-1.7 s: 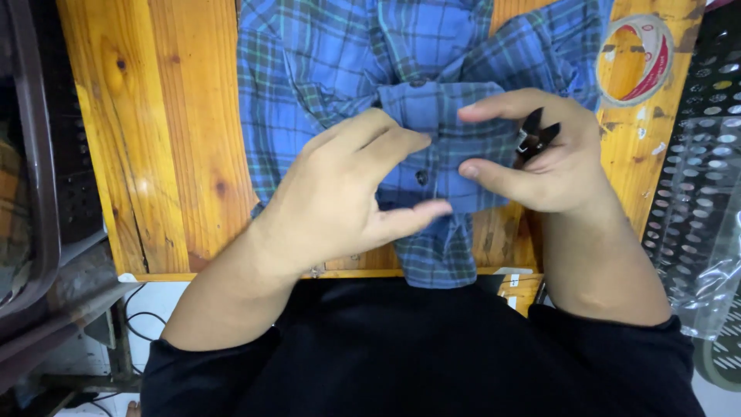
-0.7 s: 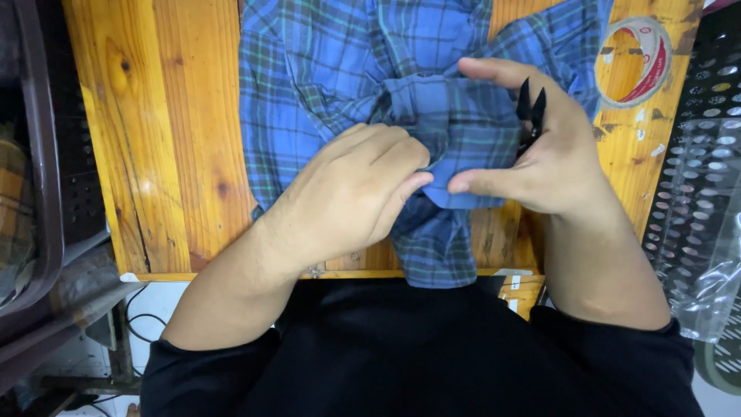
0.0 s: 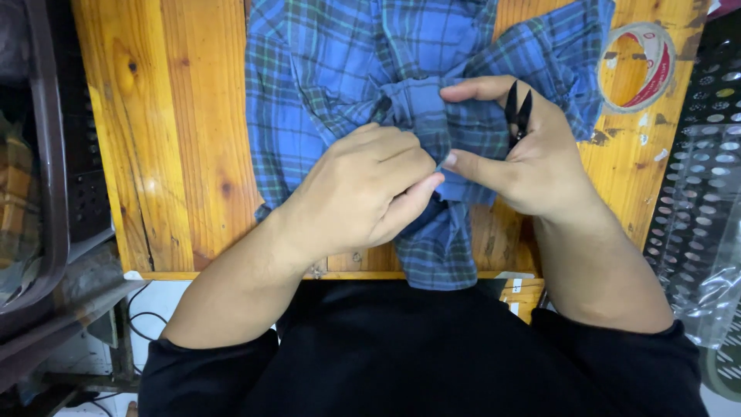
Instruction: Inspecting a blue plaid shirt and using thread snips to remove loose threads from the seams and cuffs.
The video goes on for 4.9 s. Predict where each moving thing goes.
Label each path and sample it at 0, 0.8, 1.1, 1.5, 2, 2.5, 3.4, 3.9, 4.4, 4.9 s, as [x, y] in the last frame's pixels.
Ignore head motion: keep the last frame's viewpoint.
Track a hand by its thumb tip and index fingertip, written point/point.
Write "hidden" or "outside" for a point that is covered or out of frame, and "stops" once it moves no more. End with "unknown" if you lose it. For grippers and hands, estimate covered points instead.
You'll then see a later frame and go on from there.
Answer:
blue plaid shirt: [417, 104] [429, 104] [427, 104] [424, 106] [431, 103] [430, 97] [432, 109] [414, 115] stops
black thread snips: [518, 116] [522, 204] [477, 197] [487, 178] [492, 161] [497, 148] [547, 112] [589, 94] [534, 136] [534, 130]
left hand: [438, 175]/[412, 192] [427, 152]/[416, 163] [449, 176]/[422, 162] [425, 146]/[410, 155] [424, 143]/[399, 151] [426, 149]/[433, 115] [355, 118]/[392, 88] [352, 133]/[377, 99] [371, 105]/[394, 102] [376, 138]/[369, 46]
right hand: [443, 154]/[453, 96] [431, 191]/[483, 142] [452, 162]/[447, 148] [463, 135]/[442, 138] [459, 132]/[451, 127] [446, 148]/[440, 137] [508, 126]/[491, 113] [523, 96]/[538, 106] [472, 152]/[481, 119] [481, 131]/[487, 120]

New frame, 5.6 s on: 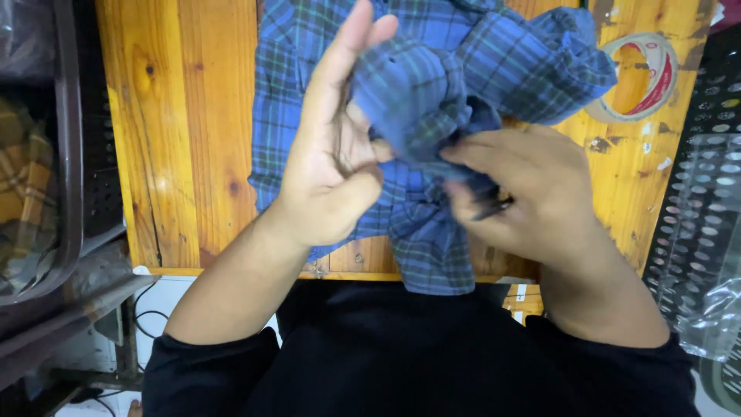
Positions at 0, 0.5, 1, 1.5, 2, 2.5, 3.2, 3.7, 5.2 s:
blue plaid shirt: [417, 110] [428, 121] [423, 122] [419, 116] [413, 113] stops
black thread snips: [494, 206] [618, 100] [621, 119] [538, 186] [535, 156] [536, 158] [515, 186] [508, 177] [524, 184]
left hand: [386, 157]/[361, 18] [400, 129]/[396, 151] [400, 133]/[389, 150] [368, 112]/[376, 120] [414, 190]/[415, 152] [425, 195]/[408, 194] [423, 173]/[434, 152] [443, 194]/[449, 193] [453, 189]/[451, 175]
right hand: [444, 185]/[453, 154] [562, 107]/[552, 99] [553, 121]/[550, 104] [522, 138]/[510, 156] [475, 177]/[483, 130] [477, 177]/[479, 149] [465, 205]/[456, 181] [464, 175]/[455, 176] [453, 183]/[462, 178]

